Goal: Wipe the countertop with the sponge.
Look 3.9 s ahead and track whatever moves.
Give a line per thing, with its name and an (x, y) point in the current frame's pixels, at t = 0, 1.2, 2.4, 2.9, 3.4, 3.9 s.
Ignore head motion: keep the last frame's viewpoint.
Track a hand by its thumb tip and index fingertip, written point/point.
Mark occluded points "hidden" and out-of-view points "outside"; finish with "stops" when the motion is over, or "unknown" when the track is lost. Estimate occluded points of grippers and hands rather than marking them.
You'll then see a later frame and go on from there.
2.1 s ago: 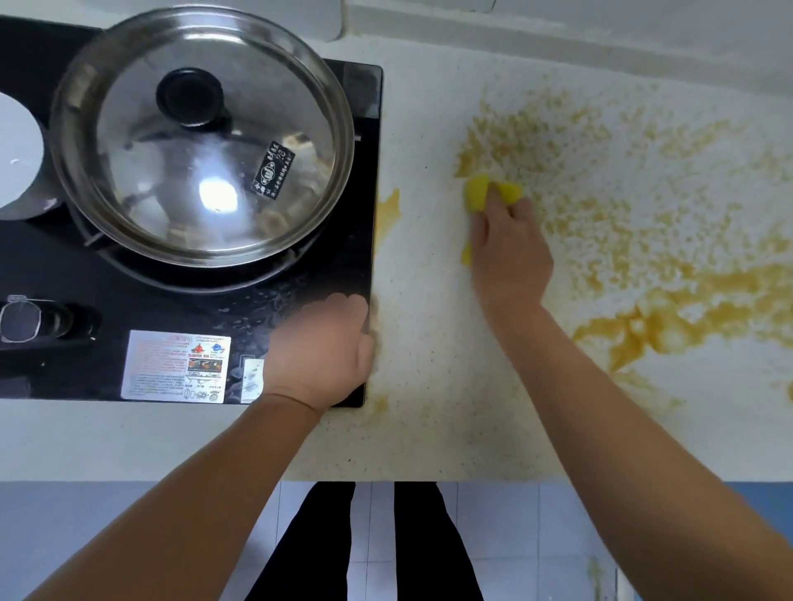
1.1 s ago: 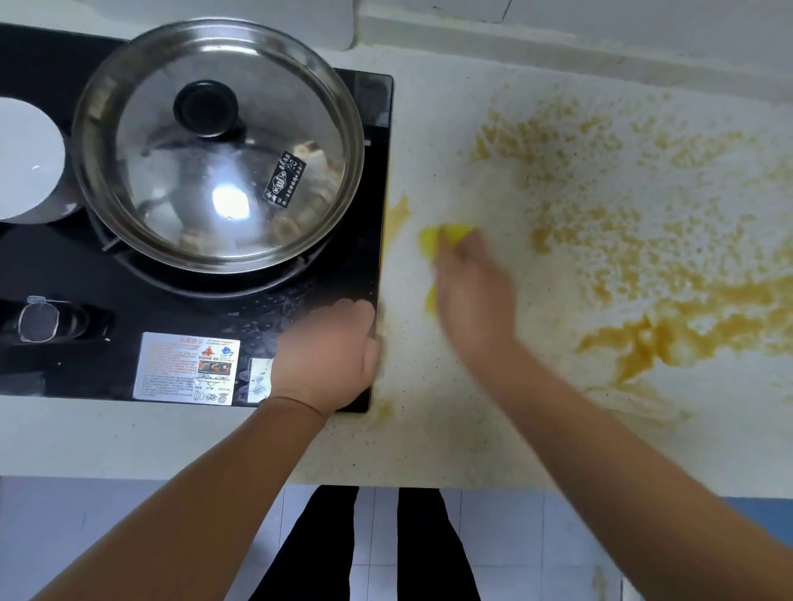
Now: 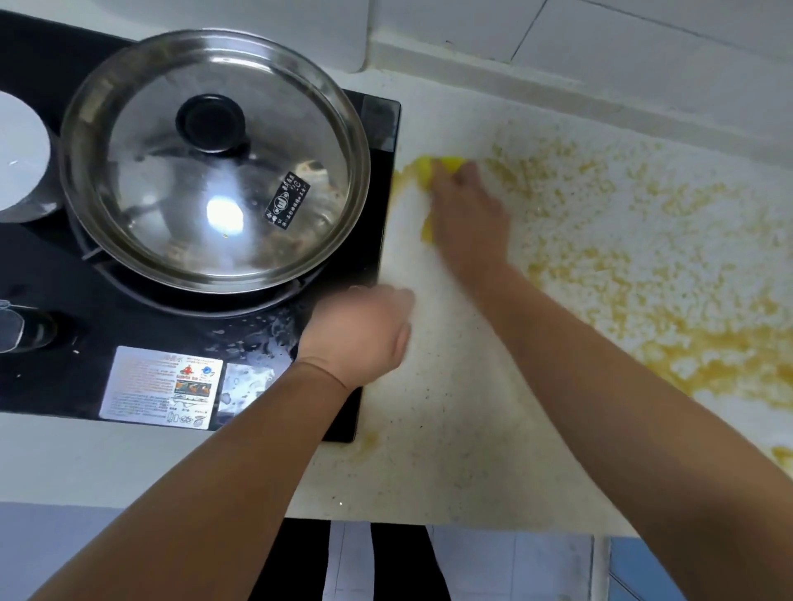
yellow sponge: (437, 174) (408, 159) (488, 124) (543, 131) (554, 124) (577, 129)
left hand: (391, 318)/(389, 314) (394, 307)/(391, 296) (391, 301)/(389, 298) stops
right hand: (447, 197)/(439, 171) (425, 197)/(413, 166) (495, 144)/(491, 122) (534, 148)/(544, 130) (557, 143)/(556, 120) (561, 153)/(573, 141)

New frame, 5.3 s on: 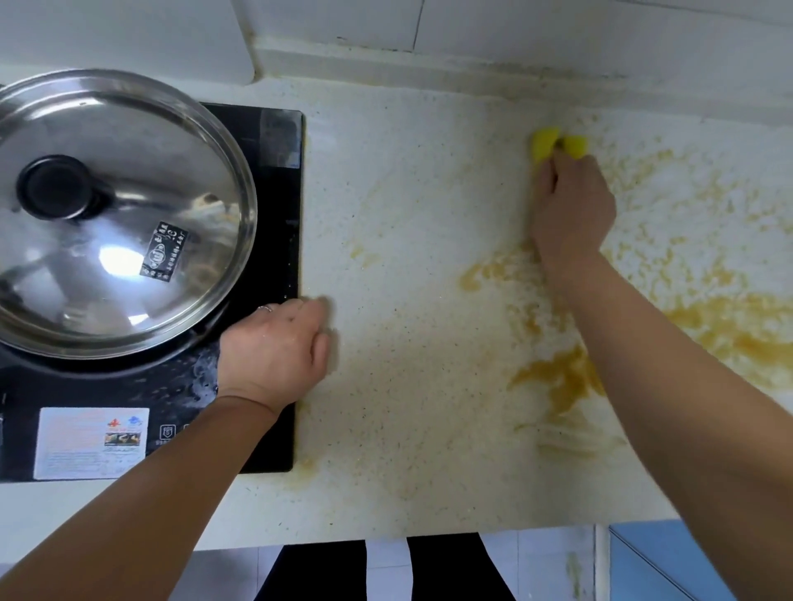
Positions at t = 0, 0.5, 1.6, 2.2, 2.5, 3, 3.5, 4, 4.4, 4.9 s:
yellow sponge: (556, 146) (574, 178) (426, 301) (374, 326) (557, 138) (411, 320) (390, 322) (466, 340) (591, 351) (622, 393)
left hand: (310, 326)/(312, 326) (308, 328)/(310, 330) (308, 329)/(307, 333) (308, 330)/(305, 334) (306, 331)/(306, 335) (304, 331)/(304, 339) (304, 328)/(297, 339) (311, 332)/(302, 340) (318, 336)/(311, 341) (364, 450)/(380, 373)
right hand: (548, 160)/(551, 170) (564, 200)/(569, 185) (433, 324)/(435, 324) (388, 350)/(373, 330) (558, 162)/(555, 148) (423, 349)/(413, 324) (404, 371)/(392, 324) (463, 377)/(458, 332) (587, 397)/(597, 345) (614, 437)/(627, 390)

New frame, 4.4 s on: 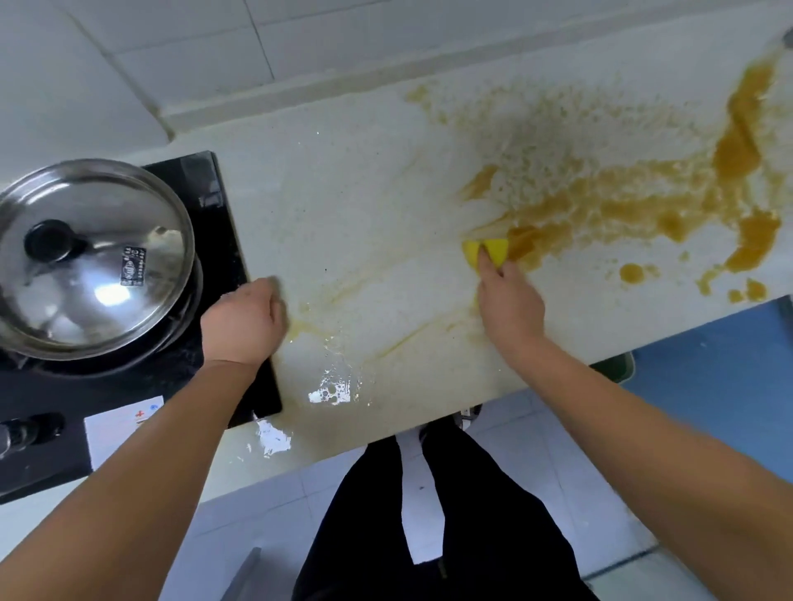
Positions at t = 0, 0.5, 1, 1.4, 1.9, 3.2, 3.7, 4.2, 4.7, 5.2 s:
yellow sponge: (486, 253) (522, 277) (507, 312) (411, 353) (451, 333) (440, 323) (471, 291) (547, 251) (521, 204) (488, 179)
left hand: (270, 304)/(267, 312) (335, 382)/(330, 321) (333, 392)/(322, 312) (336, 407)/(328, 300) (333, 395)/(335, 295) (362, 397)/(360, 296) (376, 351)/(390, 253) (391, 360)/(394, 250) (389, 357)/(394, 246) (383, 354)/(394, 243)
right hand: (495, 288)/(489, 247) (527, 311)/(526, 274) (507, 336)/(499, 318) (401, 395)/(400, 376) (444, 383)/(442, 339) (440, 352)/(428, 323) (476, 320)/(460, 304) (549, 291)/(541, 255) (542, 239)/(520, 209) (512, 199)/(483, 180)

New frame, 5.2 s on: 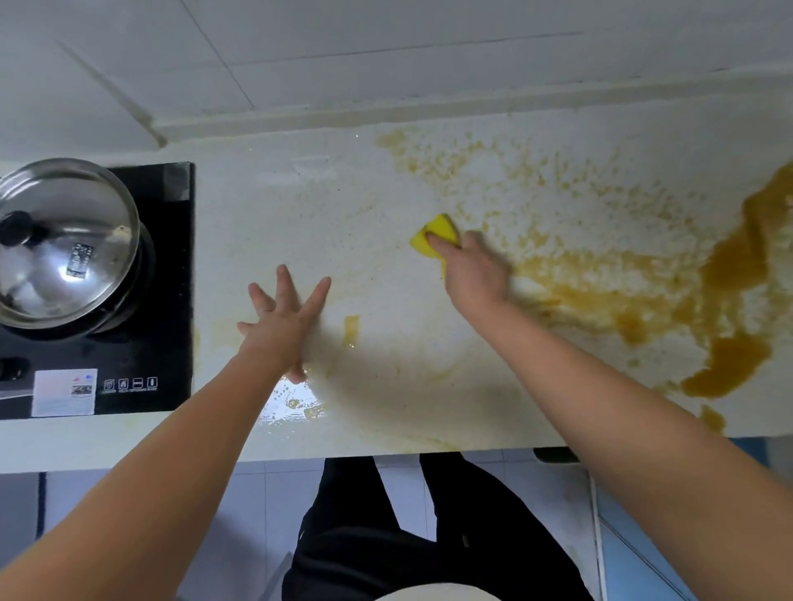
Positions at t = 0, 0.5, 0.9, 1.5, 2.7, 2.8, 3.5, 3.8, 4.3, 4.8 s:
yellow sponge: (436, 237) (358, 300) (470, 223) (434, 150) (384, 127) (457, 124) (558, 135) (423, 248) (577, 193) (601, 181)
left hand: (291, 382)/(328, 281) (292, 381)/(323, 274) (292, 373)/(321, 266) (294, 366)/(319, 258) (294, 350)/(316, 242) (294, 349)/(317, 243) (294, 344)/(319, 239) (312, 346)/(335, 250) (373, 375)/(394, 272) (367, 374)/(395, 271)
right hand: (455, 262)/(433, 237) (348, 325)/(374, 322) (465, 255)/(469, 219) (437, 174)/(438, 145) (394, 142)/(391, 142) (470, 149)/(464, 139) (559, 154)/(562, 137) (431, 297)/(421, 262) (574, 225)/(577, 191) (605, 215)/(608, 179)

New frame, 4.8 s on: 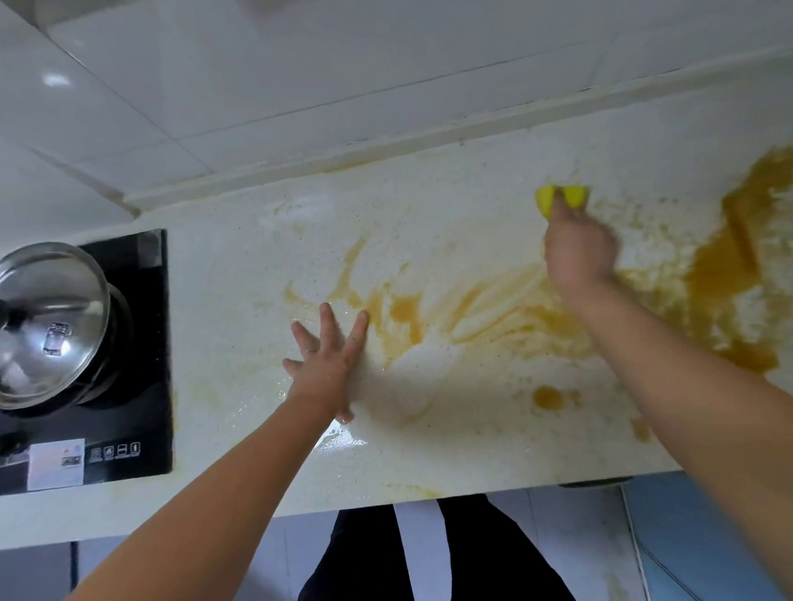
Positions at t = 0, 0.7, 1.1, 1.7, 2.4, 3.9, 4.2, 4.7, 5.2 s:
yellow sponge: (561, 200) (423, 227) (477, 346) (412, 395) (539, 403) (377, 401) (565, 409) (450, 397) (313, 469)
left hand: (343, 421)/(361, 313) (339, 419)/(365, 313) (343, 417)/(358, 311) (342, 411)/(358, 309) (340, 399)/(358, 308) (339, 369)/(366, 302) (348, 400)/(363, 304) (351, 406)/(375, 309) (332, 402)/(351, 339)
right hand: (571, 232)/(570, 196) (422, 247)/(415, 238) (464, 376)/(482, 377) (402, 416)/(410, 410) (444, 403)/(462, 390) (403, 433)/(394, 423) (573, 429)/(570, 430) (443, 406)/(453, 404) (343, 471)/(329, 477)

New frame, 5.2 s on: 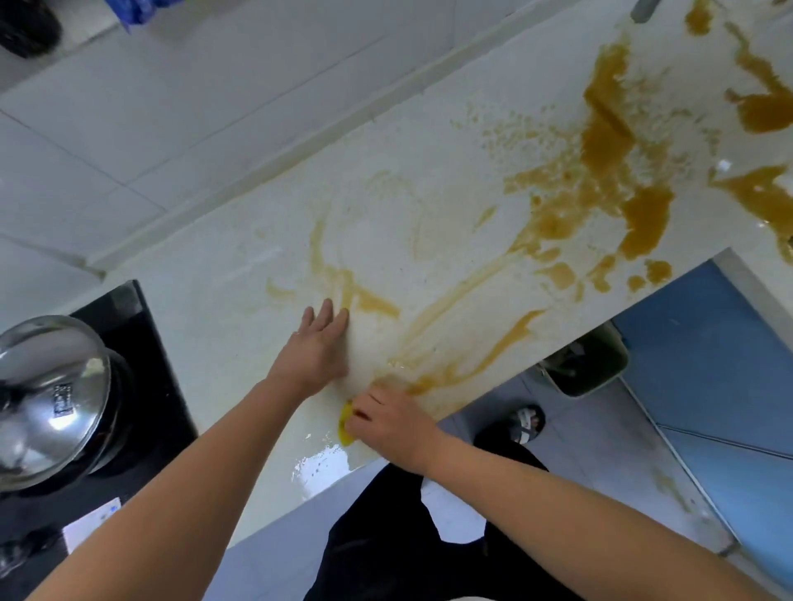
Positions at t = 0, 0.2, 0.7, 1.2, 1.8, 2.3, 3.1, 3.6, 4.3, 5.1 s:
yellow sponge: (348, 421) (429, 339) (439, 365) (511, 332) (528, 324) (524, 298) (501, 245) (553, 244) (531, 156) (461, 164)
left hand: (343, 368)/(341, 308) (336, 388)/(340, 337) (383, 400)/(403, 347) (449, 396)/(458, 341) (480, 397)/(480, 334) (473, 394)/(479, 333) (476, 394)/(475, 332) (459, 312)/(443, 281) (435, 240)/(412, 211) (432, 229)/(415, 203)
right hand: (375, 417)/(365, 424) (433, 352)/(439, 349) (449, 381)/(447, 374) (530, 348)/(525, 337) (550, 348)/(536, 337) (546, 317)/(533, 306) (511, 252)/(515, 245) (562, 263)/(563, 240) (528, 169)/(540, 156) (474, 178)/(462, 162)

